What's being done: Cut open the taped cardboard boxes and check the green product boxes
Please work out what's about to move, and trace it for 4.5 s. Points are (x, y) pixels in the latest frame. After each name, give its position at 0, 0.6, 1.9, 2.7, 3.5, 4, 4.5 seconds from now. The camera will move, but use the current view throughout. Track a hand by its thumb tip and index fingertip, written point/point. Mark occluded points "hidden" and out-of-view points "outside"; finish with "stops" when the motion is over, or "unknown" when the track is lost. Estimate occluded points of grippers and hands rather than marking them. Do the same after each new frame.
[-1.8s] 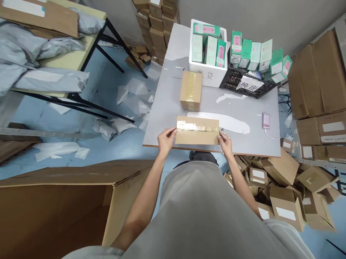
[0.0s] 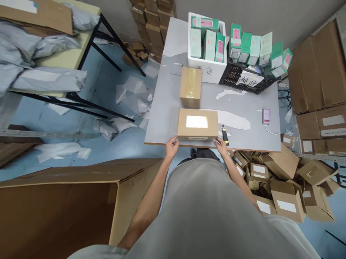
taped cardboard box with white labels: (197, 124) (193, 129) (196, 128) (213, 133) (177, 122) (186, 129) (185, 131)
left hand: (179, 139)/(179, 136) (174, 129)/(174, 129) (182, 125)/(179, 122) (231, 140)/(234, 132) (149, 124)/(152, 119) (167, 122)/(167, 121) (189, 95)/(186, 93)
right hand: (212, 138)/(212, 137) (212, 130)/(211, 130) (211, 130)/(206, 129) (236, 141)/(232, 141) (198, 129)/(198, 125) (209, 124)/(210, 123) (197, 95)/(198, 91)

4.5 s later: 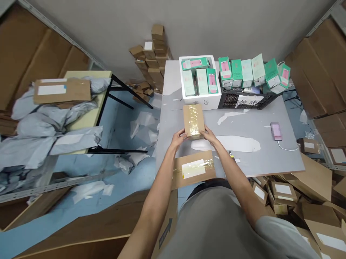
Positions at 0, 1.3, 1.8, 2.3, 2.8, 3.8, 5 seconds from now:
taped cardboard box with white labels: (193, 169) (213, 163) (227, 167) (228, 167) (228, 167) (228, 167) (219, 168)
cardboard box with yellow tape: (194, 121) (218, 115) stops
yellow and black utility knife: (231, 155) (241, 154) (242, 149) (225, 168) (222, 167) (220, 167) (253, 154)
left hand: (191, 132)/(189, 128) (205, 174)/(193, 159) (215, 179)/(212, 164) (216, 180)/(213, 164) (216, 179)/(212, 163) (216, 180)/(212, 163) (207, 175)/(199, 166)
right hand: (199, 130)/(200, 123) (239, 160)/(238, 156) (240, 159)/(239, 155) (224, 174)/(224, 169) (224, 173)/(221, 168) (225, 172)/(223, 170) (249, 158)/(252, 159)

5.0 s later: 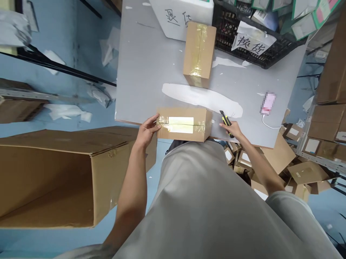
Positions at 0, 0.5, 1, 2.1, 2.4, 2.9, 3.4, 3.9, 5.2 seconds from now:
taped cardboard box with white labels: (184, 124) (172, 118) (160, 109) (152, 107) (152, 107) (155, 109) (152, 108) (156, 109) (152, 106)
yellow and black utility knife: (227, 122) (204, 121) (187, 105) (129, 114) (127, 115) (131, 127) (124, 118) (128, 116) (181, 113)
left hand: (163, 125)/(159, 114) (151, 118)/(152, 109) unknown
right hand: (218, 123)/(222, 126) (189, 121)/(197, 124) (173, 106)/(184, 111) (126, 124)/(136, 110) (124, 128)/(135, 112) (129, 144)/(138, 126) (124, 134)/(132, 115) (129, 131)/(134, 111) (182, 122)/(186, 107)

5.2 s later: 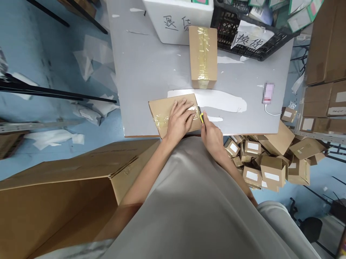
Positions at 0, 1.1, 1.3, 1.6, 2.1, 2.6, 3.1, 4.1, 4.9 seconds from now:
taped cardboard box with white labels: (174, 115) (170, 118) (165, 119) (160, 119) (197, 118) (195, 119) (195, 120) (196, 119) (182, 121)
yellow and black utility knife: (201, 117) (222, 117) (211, 111) (201, 118) (228, 118) (204, 119) (184, 122) (223, 116) (216, 122)
left hand: (194, 114)/(197, 113) (160, 117)/(140, 102) (145, 118)/(131, 110) (130, 119)/(128, 120) unknown
right hand: (205, 125)/(203, 111) (217, 120)/(219, 123) (205, 110)/(207, 115) (195, 113)/(196, 116) (224, 120)/(223, 119) (205, 123)/(203, 114) (192, 125)/(182, 120) (232, 118)/(224, 116) (208, 121)/(211, 123)

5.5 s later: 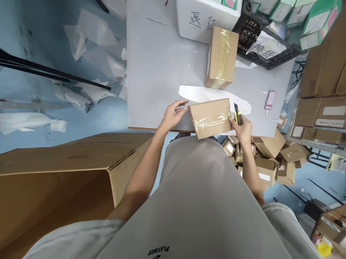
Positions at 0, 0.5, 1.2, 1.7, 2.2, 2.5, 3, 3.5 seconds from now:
yellow and black utility knife: (238, 116) (191, 129) (185, 135) (193, 140) (246, 129) (248, 124) (251, 116) (253, 131)
left hand: (188, 109)/(189, 102) (195, 114)/(194, 107) (194, 115)/(195, 107) (197, 109)/(197, 103) (224, 118)/(227, 114) (228, 119)/(230, 116) stops
right hand: (230, 116)/(232, 119) (200, 133)/(198, 126) (198, 139)/(199, 133) (203, 148)/(202, 138) (236, 131)/(235, 124) (232, 128)/(230, 120) (231, 124)/(232, 116) (234, 140)/(233, 133)

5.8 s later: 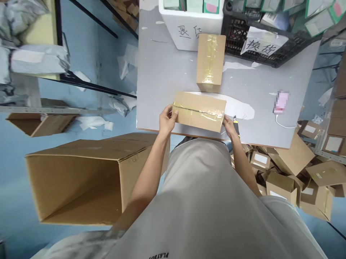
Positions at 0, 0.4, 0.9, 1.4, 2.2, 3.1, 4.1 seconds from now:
taped cardboard box with white labels: (199, 112) (197, 111) (196, 113) (196, 112) (195, 118) (194, 116) (176, 116)
green product box: hidden hidden hidden (200, 110) (200, 110) (204, 110) (196, 119)
left hand: (180, 110)/(177, 105) (174, 109)/(172, 108) (178, 105)/(175, 106) (184, 130)/(173, 114) (175, 128)/(173, 122) (184, 108)/(191, 98) (175, 140)/(189, 127)

